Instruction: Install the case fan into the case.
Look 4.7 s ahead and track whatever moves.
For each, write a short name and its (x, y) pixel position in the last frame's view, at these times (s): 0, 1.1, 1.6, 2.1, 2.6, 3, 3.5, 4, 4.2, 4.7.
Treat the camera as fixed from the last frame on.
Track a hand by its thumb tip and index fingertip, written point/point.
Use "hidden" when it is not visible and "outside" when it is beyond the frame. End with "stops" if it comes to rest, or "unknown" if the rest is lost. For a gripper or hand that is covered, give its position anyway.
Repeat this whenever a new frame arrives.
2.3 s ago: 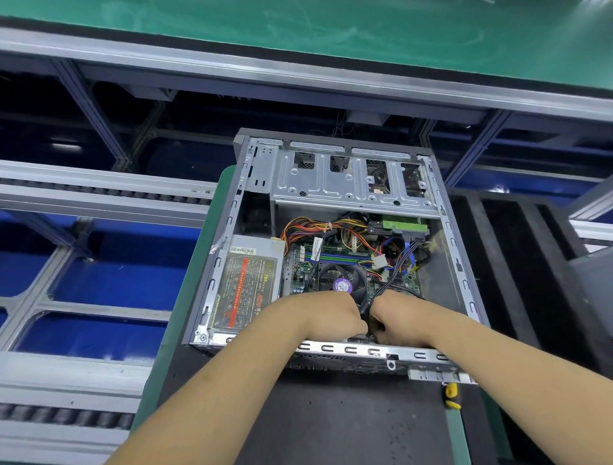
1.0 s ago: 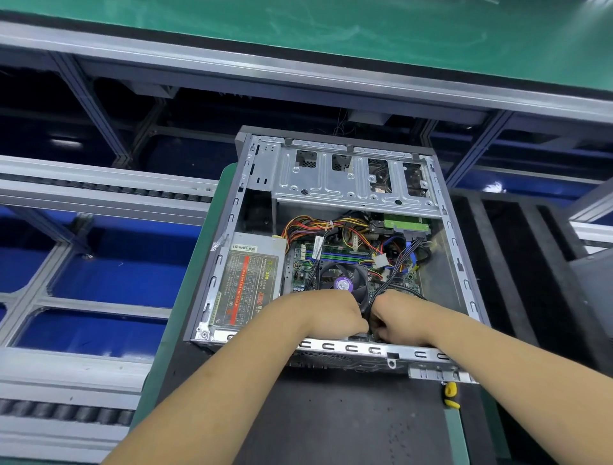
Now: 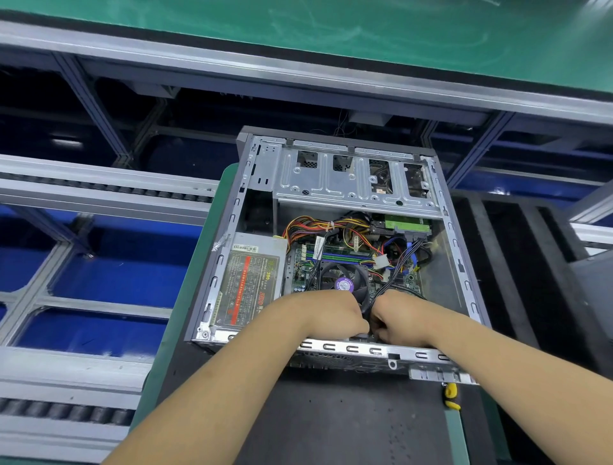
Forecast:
fan cable with white connector: hidden hidden hidden hidden hidden hidden (371, 329) (375, 323) (374, 321) (367, 309)
left hand: (356, 326)/(342, 327) (358, 325)/(342, 328) (356, 326)/(342, 325) (356, 325)/(341, 325) (355, 325)/(341, 325) (356, 327)/(342, 328) (359, 325)/(341, 324) (356, 319)/(350, 329) (354, 313)/(341, 320) (371, 321)/(354, 328)
right hand: (385, 328)/(392, 334) (385, 329)/(390, 334) (386, 328)/(394, 333) (384, 327)/(395, 332) (385, 328)/(394, 332) (385, 329)/(395, 333) (378, 323)/(376, 330) (383, 323)/(376, 325) (385, 323)/(375, 323) (377, 313)/(372, 308)

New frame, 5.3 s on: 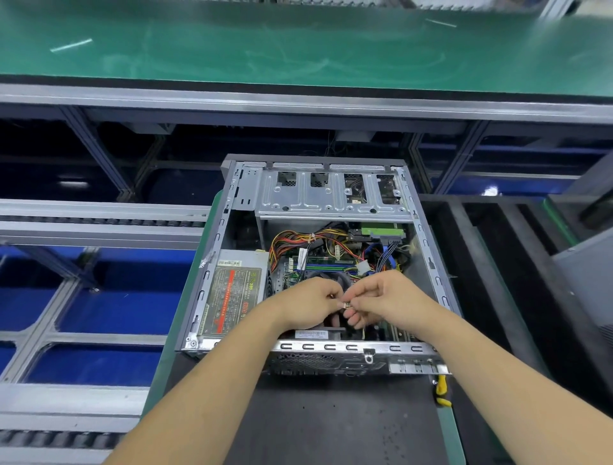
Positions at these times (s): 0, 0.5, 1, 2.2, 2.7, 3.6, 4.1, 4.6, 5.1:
fan cable with white connector: (346, 306) (353, 319) hidden hidden hidden hidden hidden hidden hidden
left hand: (341, 300)/(342, 313) (336, 311)/(339, 327) (334, 330)/(331, 337) (331, 326)/(324, 323) (333, 325)/(324, 324) (337, 328)/(327, 331) stops
right hand: (353, 307)/(343, 305) (357, 317)/(359, 323) (371, 328)/(374, 327) (366, 331)/(374, 331) (371, 329)/(379, 326) stops

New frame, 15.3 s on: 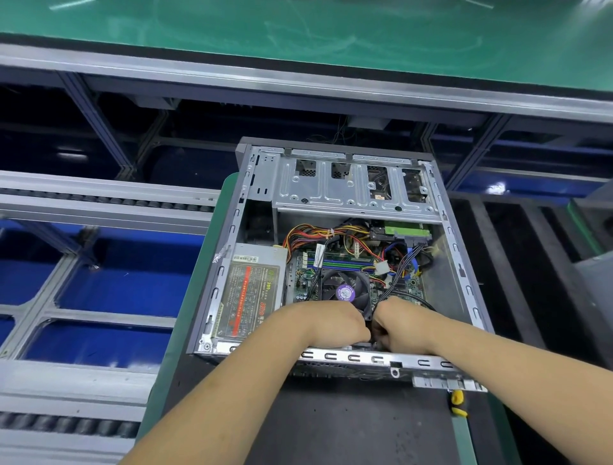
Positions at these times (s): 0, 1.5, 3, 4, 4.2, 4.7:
left hand: (358, 331)/(348, 333) (359, 332)/(347, 333) (356, 324)/(346, 329) (375, 319)/(326, 332) (374, 317)/(330, 334) (371, 321)/(337, 330)
right hand: (388, 335)/(390, 346) (386, 334)/(393, 344) (382, 338)/(394, 340) (366, 324)/(366, 333) (373, 326)/(403, 330) (493, 326)/(491, 325)

